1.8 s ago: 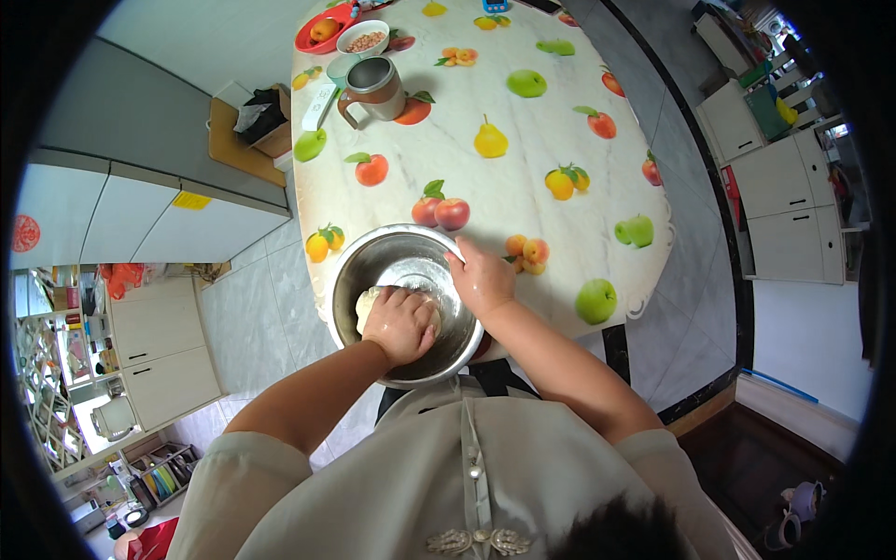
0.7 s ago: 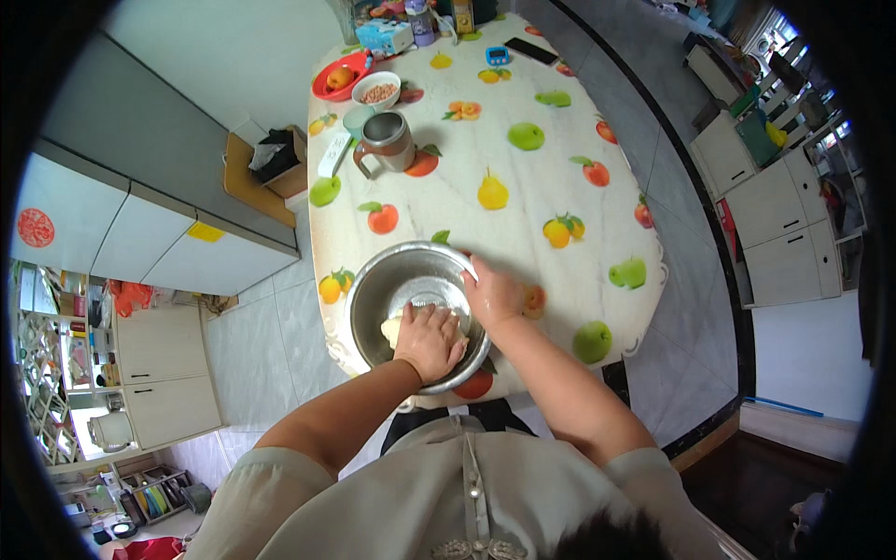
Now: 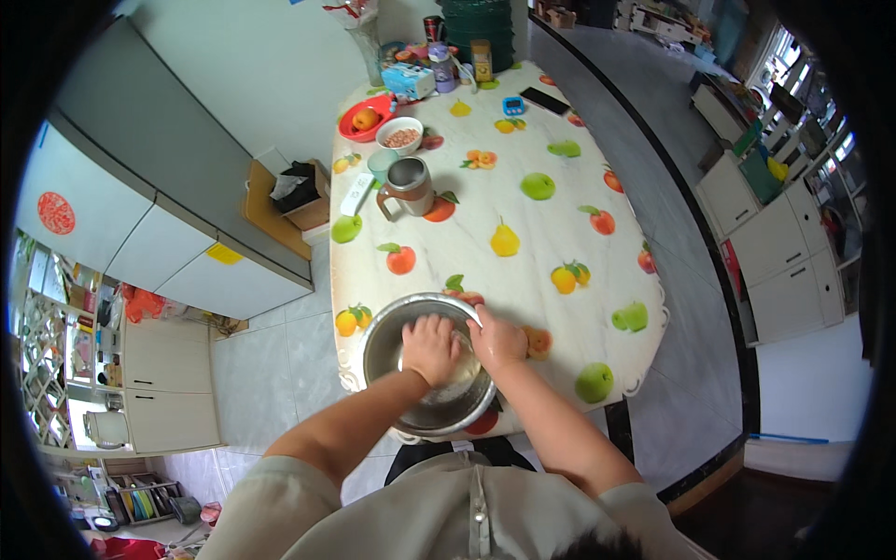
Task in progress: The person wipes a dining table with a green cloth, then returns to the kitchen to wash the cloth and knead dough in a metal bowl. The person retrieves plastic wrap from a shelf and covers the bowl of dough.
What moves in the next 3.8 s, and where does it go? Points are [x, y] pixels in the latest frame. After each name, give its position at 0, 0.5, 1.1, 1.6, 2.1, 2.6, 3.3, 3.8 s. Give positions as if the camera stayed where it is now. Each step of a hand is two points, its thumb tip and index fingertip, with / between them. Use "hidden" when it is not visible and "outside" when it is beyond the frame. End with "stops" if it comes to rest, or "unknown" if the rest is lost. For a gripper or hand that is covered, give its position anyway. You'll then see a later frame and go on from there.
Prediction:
stainless steel mixing bowl: [430, 364] [428, 363] [392, 371] [373, 349] hidden hidden hidden hidden
left hand: [458, 340]/[448, 326] [474, 377]/[468, 344] [319, 488]/[318, 481] [310, 517]/[318, 519] [287, 494]/[287, 493] [239, 476]/[242, 477] [195, 451]/[199, 454] [197, 450]/[203, 452]
right hand: [471, 323]/[480, 311] [478, 323]/[486, 310] [457, 299]/[461, 275] [259, 336]/[264, 337] [121, 281]/[118, 279] [48, 276]/[47, 270] unknown

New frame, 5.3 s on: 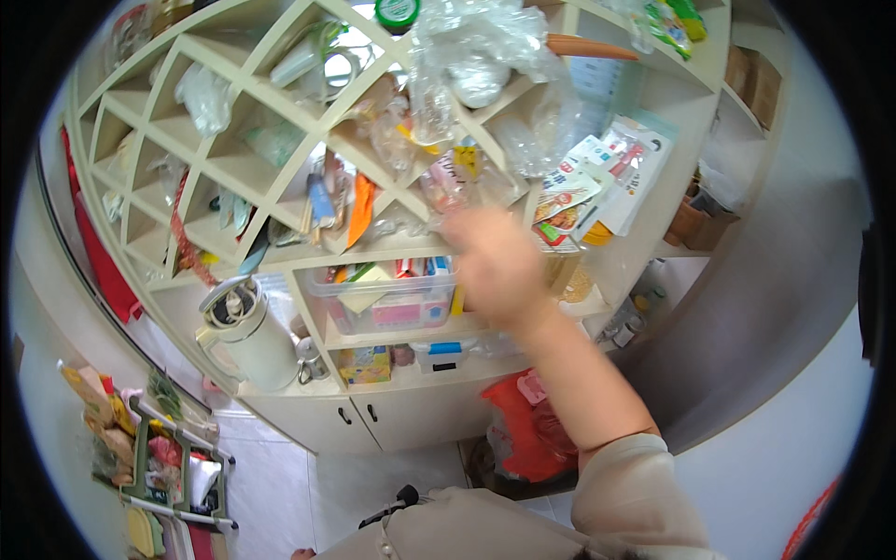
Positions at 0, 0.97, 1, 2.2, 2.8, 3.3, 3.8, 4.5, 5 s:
crumpled whitish plastic bundle: [399, 228] [325, 399] [322, 412] [412, 307] hidden hidden hidden hidden hidden
left hand: [305, 539]/[308, 544] [316, 465]/[293, 445] [317, 461]/[291, 436] [421, 308]/[402, 281] [402, 249]/[411, 223] [408, 261]/[408, 231] [418, 259]/[420, 236] [402, 253]/[417, 237] [419, 263]/[434, 251]
right hand: [482, 236]/[473, 208] [346, 384]/[345, 395] [339, 398]/[340, 409] [425, 307]/[420, 280] [556, 235]/[543, 209] [685, 14]/[666, 5] outside outside outside

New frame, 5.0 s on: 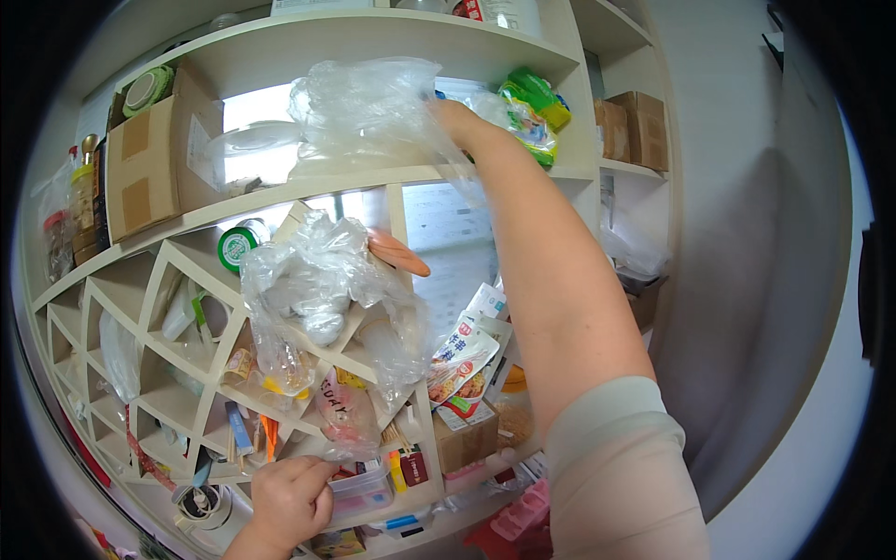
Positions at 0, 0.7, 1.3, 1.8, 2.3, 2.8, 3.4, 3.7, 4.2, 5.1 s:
clear plastic wrap cover: [445, 147] [610, 71] hidden hidden hidden hidden hidden hidden hidden hidden
left hand: [323, 484]/[332, 472] [304, 524]/[308, 508] unknown
right hand: [424, 119]/[419, 118] [520, 97]/[525, 71] unknown

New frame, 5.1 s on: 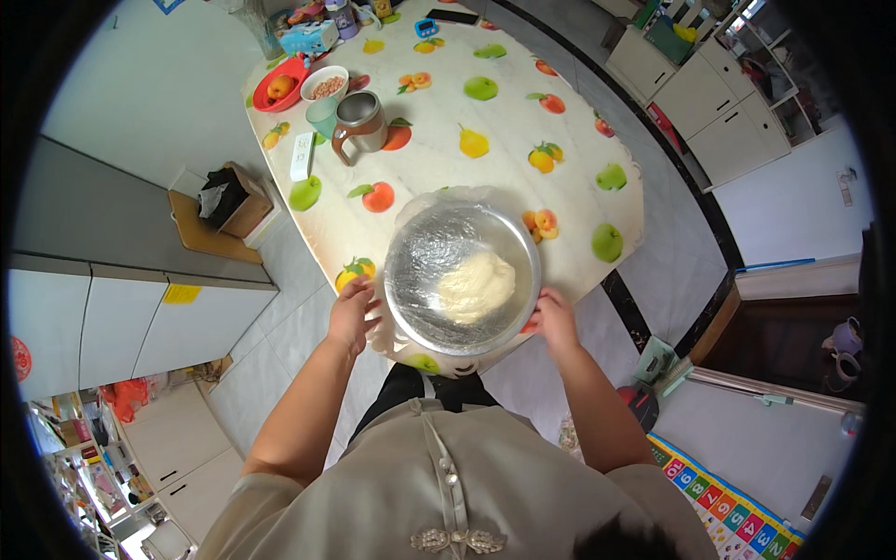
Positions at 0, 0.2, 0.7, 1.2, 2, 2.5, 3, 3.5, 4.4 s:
stainless steel mixing bowl: [462, 277] [462, 278] [459, 268] [470, 146] [419, 268] [430, 266] [426, 260] [426, 260] hidden
lump of pale dough: [476, 287] [475, 287] [475, 281] [471, 167] [437, 279] [446, 274] [445, 274] [445, 274] hidden
clear plastic wrap cover: [462, 272] [462, 273] [457, 265] [468, 146] [419, 263] [429, 261] [423, 258] [423, 258] hidden
left hand: [375, 294]/[370, 280] [403, 311]/[401, 279] [348, 335]/[352, 332] [329, 369]/[339, 369] [340, 326]/[359, 339] [339, 337]/[363, 351] [264, 390]/[270, 346] [241, 420]/[248, 407] [299, 559]/[302, 559]
right hand: [539, 302]/[533, 294] [520, 304]/[514, 298] [518, 285]/[511, 282] [500, 187]/[495, 184] [473, 297]/[469, 290] [485, 293]/[487, 290] [502, 327]/[506, 317] [456, 294]/[439, 303] [312, 390]/[310, 392]

